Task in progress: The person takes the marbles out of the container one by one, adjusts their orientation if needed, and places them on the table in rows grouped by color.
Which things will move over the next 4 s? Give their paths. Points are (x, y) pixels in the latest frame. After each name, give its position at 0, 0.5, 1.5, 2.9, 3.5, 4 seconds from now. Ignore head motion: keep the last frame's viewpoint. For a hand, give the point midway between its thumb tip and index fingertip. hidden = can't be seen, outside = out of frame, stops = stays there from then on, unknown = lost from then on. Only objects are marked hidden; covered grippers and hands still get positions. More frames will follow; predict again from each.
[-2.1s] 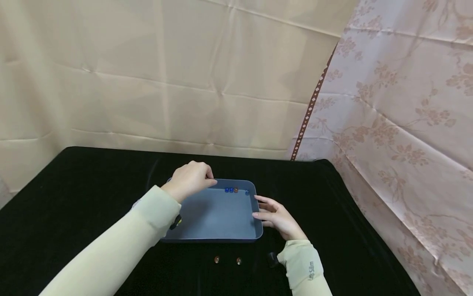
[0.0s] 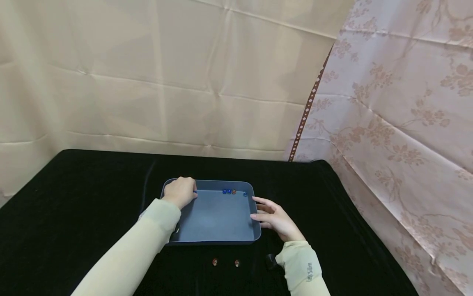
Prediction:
dark blue glass marble: (196, 192) (198, 190) (203, 187) (220, 199) (225, 210) (229, 221)
left hand: (197, 194) (200, 195) (206, 189) (224, 202) (229, 213) (232, 224)

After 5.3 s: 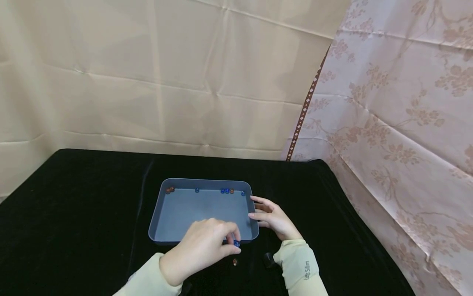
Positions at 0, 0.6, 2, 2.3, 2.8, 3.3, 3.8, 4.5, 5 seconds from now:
dark blue glass marble: (236, 243) (240, 254) (237, 270) (235, 274) stops
left hand: (241, 247) (244, 258) (240, 276) (239, 279) (238, 280) (236, 280) (238, 279) (241, 272) (245, 261)

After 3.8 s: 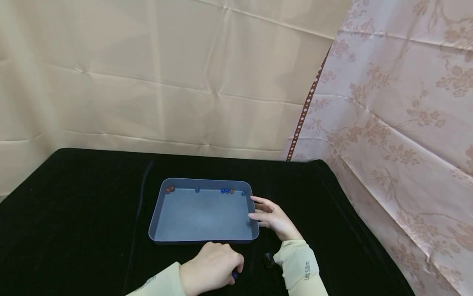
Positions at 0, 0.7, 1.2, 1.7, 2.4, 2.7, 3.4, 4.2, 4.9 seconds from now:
left hand: (238, 280) (241, 272) (245, 262) (246, 242) (236, 215) (229, 205) (220, 195) (208, 187) (200, 190)

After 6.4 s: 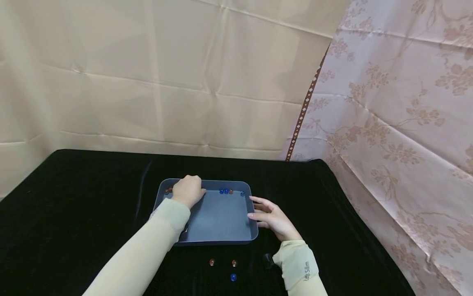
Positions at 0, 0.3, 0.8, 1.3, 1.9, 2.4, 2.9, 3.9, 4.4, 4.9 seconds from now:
light blue glass marble: hidden hidden hidden hidden (208, 183) (215, 186) (217, 193) (222, 210) (225, 223) (224, 235)
left hand: (203, 191) (202, 193) (201, 192) (202, 188) (208, 185) (216, 188) (219, 196) (221, 213) (226, 227) (225, 238)

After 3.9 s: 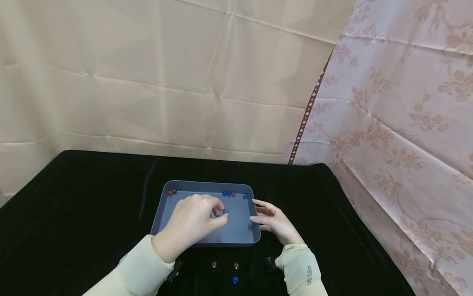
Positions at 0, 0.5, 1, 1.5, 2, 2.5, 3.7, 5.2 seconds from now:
light blue glass marble: (225, 211) (229, 225) (228, 236) (225, 250) (223, 257) (217, 265) (212, 274) (212, 274)
left hand: (225, 214) (229, 229) (228, 239) (225, 252) (224, 260) (219, 269) (214, 279) (211, 278)

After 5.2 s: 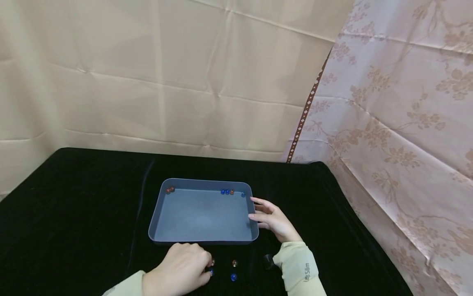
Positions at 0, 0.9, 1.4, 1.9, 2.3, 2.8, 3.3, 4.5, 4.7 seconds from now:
left hand: (209, 276) (210, 241) (207, 218) (215, 198) (222, 186) (225, 183) (224, 184) (225, 192) (225, 193)

